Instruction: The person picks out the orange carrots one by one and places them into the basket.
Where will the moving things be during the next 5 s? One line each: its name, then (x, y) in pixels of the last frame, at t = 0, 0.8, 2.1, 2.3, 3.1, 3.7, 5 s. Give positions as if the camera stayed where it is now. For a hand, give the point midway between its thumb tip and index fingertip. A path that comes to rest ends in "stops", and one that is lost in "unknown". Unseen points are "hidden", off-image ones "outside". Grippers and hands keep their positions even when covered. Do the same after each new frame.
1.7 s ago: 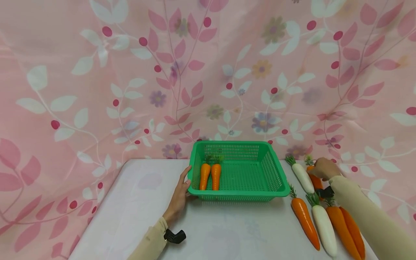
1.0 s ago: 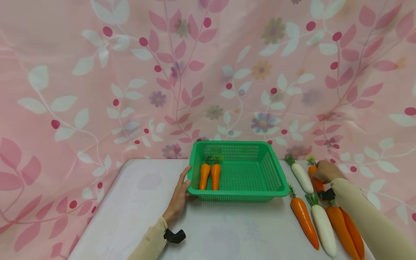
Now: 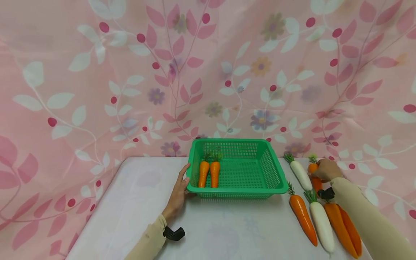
orange carrot: (315, 177) (315, 176) (313, 161) (308, 160) (286, 159) (276, 157) (248, 163)
right hand: (314, 170) (316, 169) (314, 152) (309, 151) (286, 150) (276, 148) (249, 153)

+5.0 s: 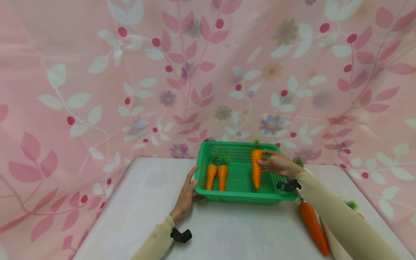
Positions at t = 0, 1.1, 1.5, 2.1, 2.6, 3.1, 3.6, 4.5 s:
orange carrot: (257, 167) (237, 171) (236, 173) (234, 174) stops
right hand: (257, 157) (240, 162) (238, 164) (235, 166) (234, 168) (233, 171) stops

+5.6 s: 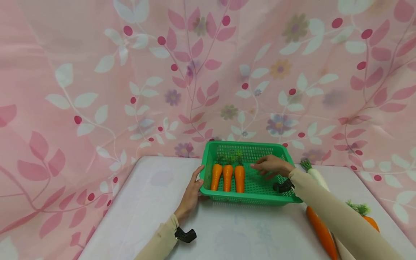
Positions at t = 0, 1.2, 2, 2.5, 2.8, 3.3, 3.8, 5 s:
dark orange carrot: (320, 230) (320, 230) (320, 230) (328, 230) (328, 230) (327, 229) (331, 221) (328, 191)
right hand: (253, 164) (312, 184) (312, 207) (310, 210) (309, 210) (310, 212) (320, 202) (317, 171)

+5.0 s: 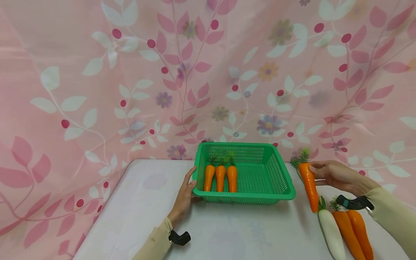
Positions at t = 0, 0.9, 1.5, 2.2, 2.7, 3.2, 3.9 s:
dark orange carrot: (309, 185) (284, 175) (268, 172) (251, 172) (244, 173) (241, 176) (239, 177)
right hand: (306, 169) (281, 160) (267, 157) (252, 157) (246, 159) (242, 162) (240, 165)

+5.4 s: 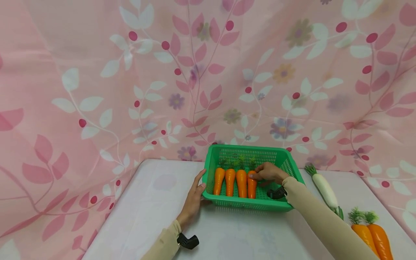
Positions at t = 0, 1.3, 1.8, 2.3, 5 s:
right hand: (251, 175) (251, 179) (262, 173) (279, 169) (354, 223)

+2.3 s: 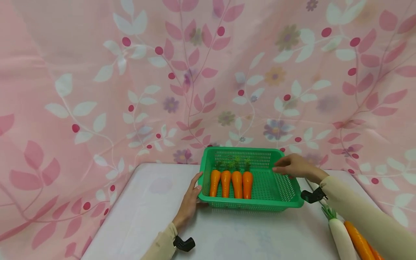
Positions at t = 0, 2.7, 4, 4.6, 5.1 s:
light orange carrot: (359, 242) (359, 242) (360, 237) (346, 218) (337, 207)
right hand: (273, 169) (347, 220) (340, 215) (338, 199) (329, 191)

